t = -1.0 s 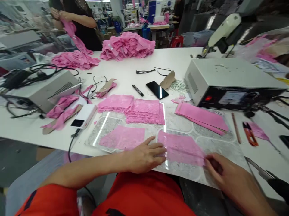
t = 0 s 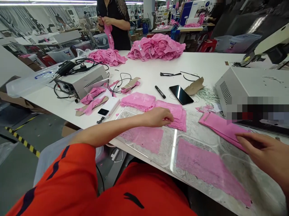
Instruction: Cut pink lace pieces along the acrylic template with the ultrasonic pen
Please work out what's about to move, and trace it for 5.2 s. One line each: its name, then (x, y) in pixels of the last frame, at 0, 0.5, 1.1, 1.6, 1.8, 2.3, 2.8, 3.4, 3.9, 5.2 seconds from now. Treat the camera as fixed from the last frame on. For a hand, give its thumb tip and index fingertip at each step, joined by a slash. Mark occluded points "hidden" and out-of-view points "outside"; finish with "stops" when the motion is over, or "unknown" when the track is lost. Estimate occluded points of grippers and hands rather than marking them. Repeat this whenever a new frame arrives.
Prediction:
pink lace piece: (144, 137) (144, 132) (136, 131) (139, 130) (139, 130) (136, 133) (135, 134) (133, 137) (136, 134) (132, 135)
left hand: (169, 124)/(171, 126) (144, 142)/(146, 143) (144, 143)/(143, 146) (143, 141)/(142, 145) (142, 141)/(142, 145) (133, 154)/(135, 155) (133, 150)/(140, 144) (133, 147)/(140, 144) (142, 154)/(145, 153) (126, 141)/(127, 140)

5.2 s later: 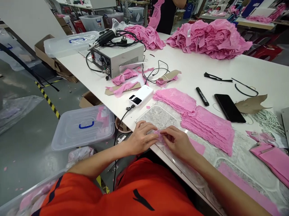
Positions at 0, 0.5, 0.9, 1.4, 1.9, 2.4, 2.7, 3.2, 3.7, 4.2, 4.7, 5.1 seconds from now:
pink lace piece: (187, 143) (186, 142) (184, 142) (186, 144) (188, 145) (189, 144) (189, 144) (190, 145) (190, 148) (179, 141) (186, 142) (207, 148)
left hand: (158, 139)/(158, 137) (154, 136)/(155, 136) (156, 136)/(154, 135) (157, 133)/(157, 133) (158, 132)/(157, 134) (158, 130)/(157, 132) (158, 132)/(158, 134) (154, 131)/(155, 133) (151, 136)/(153, 137) (160, 129)/(159, 126) (161, 131)/(168, 126) (179, 144)/(194, 145)
right hand: (164, 135)/(159, 135) (159, 135)/(156, 136) (158, 134)/(158, 136) (160, 132)/(160, 135) (160, 132)/(161, 136) (160, 131)/(161, 136) (160, 131)/(160, 135) (158, 133)/(158, 135) (161, 133)/(159, 134) (193, 148)/(186, 142) (205, 163)/(196, 156) outside

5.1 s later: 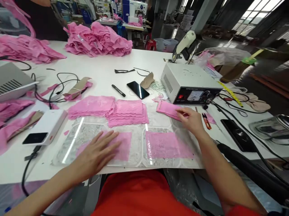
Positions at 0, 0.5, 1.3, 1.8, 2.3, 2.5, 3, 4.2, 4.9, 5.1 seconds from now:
plain pink fabric piece: hidden hidden (165, 110) (168, 122) (162, 144) (163, 145) (156, 146) (171, 149) (180, 145) (180, 145)
plain pink fabric piece: hidden hidden (169, 108) (173, 120) (169, 142) (171, 142) (163, 144) (173, 144) (121, 144) (117, 145)
left hand: (110, 152)/(120, 144) (159, 112)/(160, 111) (165, 106)/(164, 104) (159, 120)/(159, 124) (157, 151)/(156, 154) (162, 150)/(161, 152) (188, 146)/(189, 147) (176, 130)/(171, 132) (100, 141)/(97, 144) (93, 143)/(91, 147)
right hand: (177, 113)/(174, 111) (175, 112)/(175, 113) (175, 111)/(174, 110) (188, 125)/(182, 123) (191, 151)/(183, 146) (199, 151)/(193, 145) (198, 151)/(195, 149) (198, 154)/(195, 152) (145, 141)/(140, 139) (141, 137)/(138, 135)

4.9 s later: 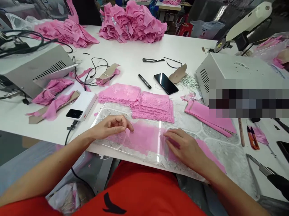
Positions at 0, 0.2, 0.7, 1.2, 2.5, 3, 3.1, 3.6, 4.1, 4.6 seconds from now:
plain pink fabric piece: (144, 137) (140, 136) (137, 136) (132, 136) (131, 137) (128, 138) (129, 139) (129, 139) (132, 138) (139, 130)
left hand: (127, 129)/(123, 131) (121, 129)/(117, 132) (118, 130)/(112, 131) (114, 131)/(109, 132) (111, 133)/(109, 133) (108, 131)/(106, 133) (106, 131)/(106, 133) (108, 141)/(119, 136) (112, 144)/(123, 136) (136, 150)/(149, 142)
right hand: (168, 140)/(163, 137) (164, 135)/(161, 131) (160, 134)/(161, 137) (155, 149)/(151, 151) (150, 150)/(150, 154) (149, 154)/(147, 157) (148, 155)/(146, 158) (152, 145)/(146, 140) (154, 142)/(148, 134) (208, 157)/(204, 147)

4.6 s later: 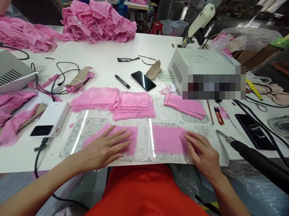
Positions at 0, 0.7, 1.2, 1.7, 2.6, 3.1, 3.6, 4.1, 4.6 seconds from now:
black ultrasonic pen: (262, 164) (262, 164) (262, 164) (277, 170) outside outside (280, 176) (244, 165) (243, 166)
left hand: (122, 154)/(134, 143) (151, 147)/(165, 140) (173, 146)/(186, 144) (186, 150)/(198, 150) (188, 152)/(197, 151) (188, 152)/(197, 150) (184, 144)/(191, 142) (149, 144)/(161, 144) (149, 144)/(160, 143)
right hand: (188, 142)/(183, 134) (210, 152)/(204, 147) (226, 156)/(225, 151) unknown

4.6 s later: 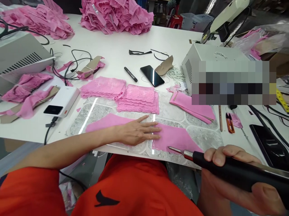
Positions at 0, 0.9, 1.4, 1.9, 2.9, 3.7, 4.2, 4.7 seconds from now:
black ultrasonic pen: (244, 174) (215, 166) (205, 163) (179, 156) (155, 154) (149, 147) (117, 143) (81, 138)
left hand: (148, 138)/(159, 139) (148, 140)/(159, 142) (148, 139)/(159, 142) (120, 143)/(131, 140) (119, 151)/(130, 143) (105, 134)/(115, 130) (96, 127)/(104, 122) (96, 128)/(101, 121)
right hand: (262, 183)/(237, 158) (223, 171)/(205, 150) (219, 172)/(204, 156) (205, 167)/(185, 147) (172, 158)/(163, 141) (169, 148)/(161, 135) unknown

